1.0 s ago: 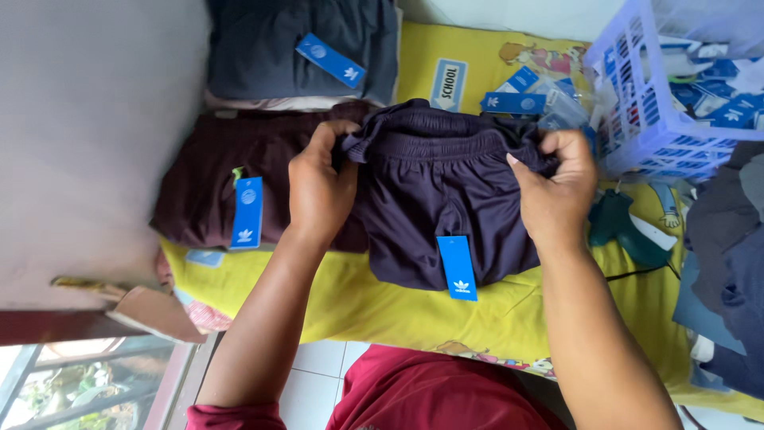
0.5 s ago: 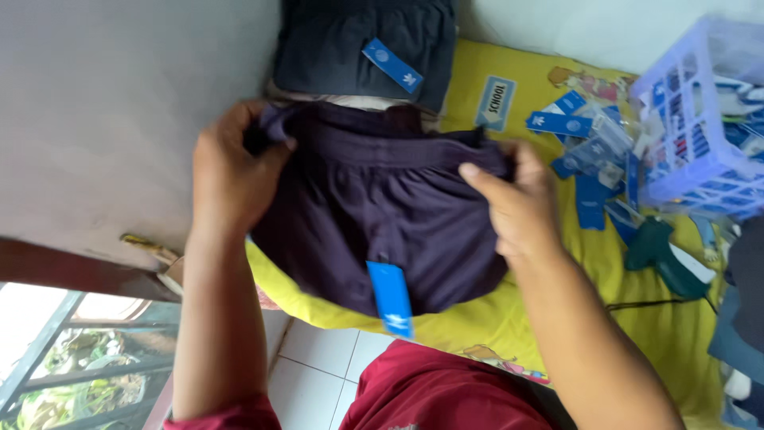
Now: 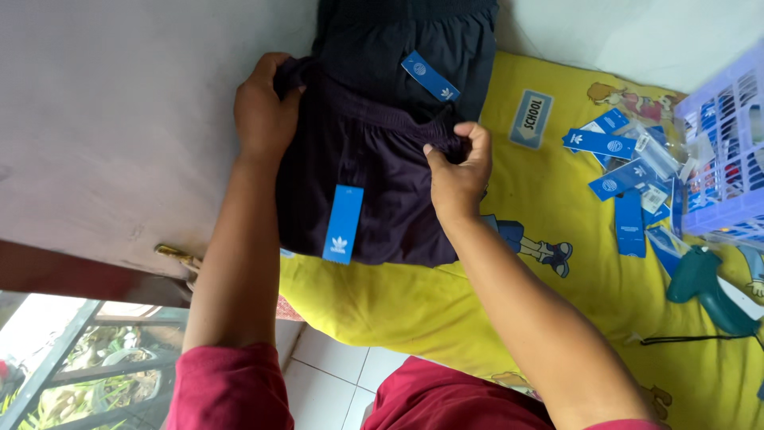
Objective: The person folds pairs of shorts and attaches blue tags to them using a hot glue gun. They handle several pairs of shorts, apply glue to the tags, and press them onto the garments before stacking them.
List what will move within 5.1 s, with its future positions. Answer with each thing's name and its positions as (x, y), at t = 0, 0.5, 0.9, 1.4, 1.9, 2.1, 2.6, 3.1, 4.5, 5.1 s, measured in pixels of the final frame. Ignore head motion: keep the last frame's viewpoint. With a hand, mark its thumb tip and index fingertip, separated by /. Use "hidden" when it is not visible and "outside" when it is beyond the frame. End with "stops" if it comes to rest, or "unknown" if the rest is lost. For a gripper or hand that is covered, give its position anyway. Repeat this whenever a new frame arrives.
dark purple shorts with blue tag: (368, 173) (359, 180) (358, 184) (360, 187) (360, 188) (356, 183) (344, 192) stops
left hand: (299, 86)/(294, 62) (361, 156)/(347, 122) (360, 162)/(346, 123) (368, 170)/(351, 124) (368, 177)/(351, 128) (369, 172)/(356, 120) (466, 236)/(482, 183) (562, 288)/(585, 239) (741, 361)/outside outside
right hand: (430, 146)/(456, 131) (365, 180)/(376, 134) (366, 179)/(382, 134) (357, 195)/(375, 141) (350, 236)/(363, 166) (384, 223)/(401, 165) (536, 263)/(558, 221) (593, 278)/(621, 243) outside outside

